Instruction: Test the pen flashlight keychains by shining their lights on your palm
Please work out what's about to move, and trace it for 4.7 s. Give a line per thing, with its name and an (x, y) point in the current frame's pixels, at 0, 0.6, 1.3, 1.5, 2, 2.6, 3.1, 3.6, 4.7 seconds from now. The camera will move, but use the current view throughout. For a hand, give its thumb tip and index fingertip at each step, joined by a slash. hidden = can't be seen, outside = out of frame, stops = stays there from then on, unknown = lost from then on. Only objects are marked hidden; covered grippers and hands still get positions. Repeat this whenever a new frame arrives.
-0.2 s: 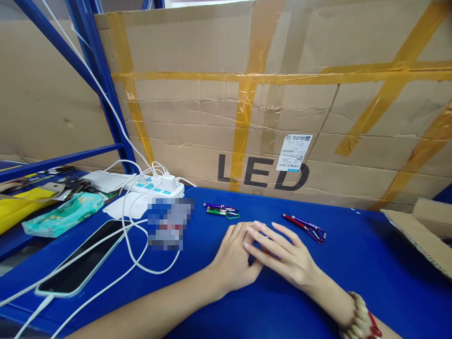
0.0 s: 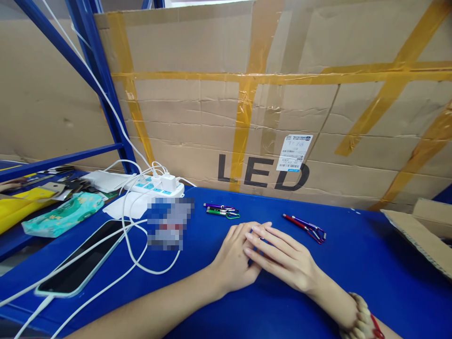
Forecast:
red pen flashlight: hidden hidden (255, 235) (255, 238) (257, 239) (262, 240) (264, 242) (246, 236) (255, 236)
left hand: (263, 253)/(271, 226) (257, 250)/(264, 220) (256, 249)/(262, 219) (245, 241)/(256, 219) (252, 245)/(276, 231) (255, 254)/(285, 239) (251, 250)/(271, 231) (237, 234)/(251, 225) (242, 221)/(246, 223)
right hand: (266, 260)/(246, 251) (258, 258)/(242, 245) (251, 260)/(243, 244) (253, 261)/(250, 246) (252, 266)/(252, 252) (264, 271)/(248, 248) (261, 266)/(252, 252) (256, 237)/(252, 234) (251, 235)/(249, 237)

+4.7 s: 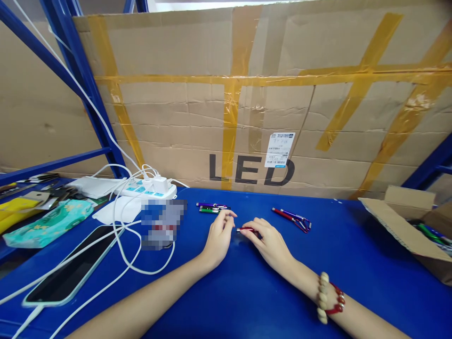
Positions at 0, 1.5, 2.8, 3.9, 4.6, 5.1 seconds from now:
red pen flashlight: (246, 230) (246, 229) (238, 221) (244, 222) (242, 226) (239, 226)
red carabiner clip: (257, 234) (258, 235) (257, 225) (258, 229) (254, 234) (249, 227)
left hand: (232, 217)/(237, 218) (229, 216)/(234, 218) (234, 209)/(235, 214) (243, 218)/(240, 234) (240, 220)/(236, 234) (239, 218)/(235, 235)
right hand: (241, 229)/(240, 232) (241, 230)/(237, 232) (246, 227)/(242, 214) (246, 226)/(238, 215) (245, 234)/(237, 223) (245, 233)/(236, 222)

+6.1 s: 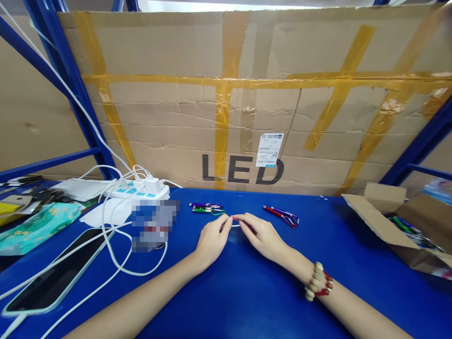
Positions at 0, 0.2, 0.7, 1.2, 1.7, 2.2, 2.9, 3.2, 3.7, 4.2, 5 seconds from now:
red pen flashlight: (234, 222) (233, 223) (234, 227) (234, 226) (235, 222) (230, 227) (236, 225) (233, 222) (230, 223) (229, 225) (229, 230)
left hand: (232, 219)/(232, 229) (231, 219)/(229, 231) (232, 221)/(227, 236) (233, 219)/(232, 233) (237, 225)/(238, 235) (237, 225)/(238, 226) (237, 227)/(240, 233) (235, 222)/(239, 228) (235, 223)/(240, 225) (232, 226)/(239, 226) (227, 231)/(236, 231)
right hand: (241, 223)/(230, 216) (237, 228)/(230, 219) (236, 234)/(233, 231) (238, 228)/(233, 230) (243, 218)/(234, 212) (245, 217)/(240, 217) (239, 221)/(235, 225) (244, 213)/(239, 215) (244, 220)/(240, 220) (237, 228)/(234, 224) (239, 225)/(236, 227)

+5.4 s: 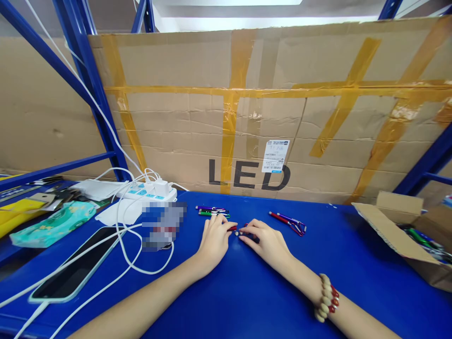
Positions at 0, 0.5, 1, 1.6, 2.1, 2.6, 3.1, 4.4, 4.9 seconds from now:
right hand: (242, 236)/(238, 233) (241, 240)/(237, 237) (245, 229)/(241, 229) (247, 227)/(242, 227) (244, 230)/(242, 220) (243, 236)/(239, 235) (239, 239)/(235, 239) (246, 228)/(243, 229) (243, 232)/(242, 225)

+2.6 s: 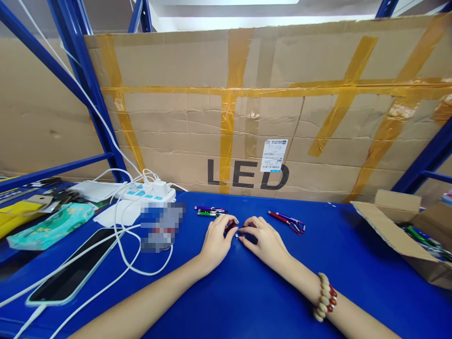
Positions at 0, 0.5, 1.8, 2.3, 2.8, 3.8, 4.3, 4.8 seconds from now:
right hand: (242, 236)/(238, 235) (238, 239)/(233, 239) (245, 228)/(242, 229) (242, 231)/(240, 225) (244, 234)/(244, 239) (245, 225)/(245, 225) (243, 228)/(241, 227) (248, 229)/(247, 231)

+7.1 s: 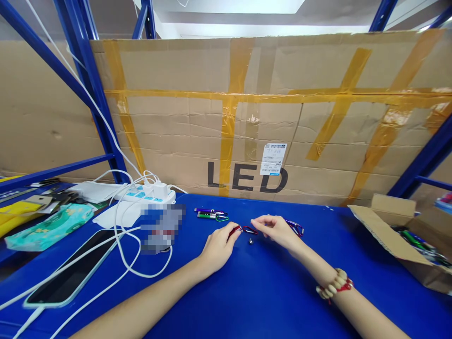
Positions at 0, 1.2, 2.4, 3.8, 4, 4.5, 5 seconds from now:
red pen flashlight: (234, 231) (243, 244) (231, 228) (230, 233) (231, 233) (238, 232) (239, 236)
red carabiner clip: (249, 230) (249, 230) (248, 232) (246, 243) (249, 242) (247, 225) (246, 225)
left hand: (239, 230)/(242, 233) (244, 244)/(250, 247) (235, 225)/(234, 236) (242, 231)/(235, 237) (244, 232)/(235, 236) (240, 225)/(239, 239) (240, 227)/(241, 243)
right hand: (250, 223)/(250, 228) (246, 244)/(248, 245) (251, 235)/(249, 233) (241, 242)/(243, 253) (241, 240)/(244, 251) (249, 229)/(241, 226) (249, 229)/(241, 226)

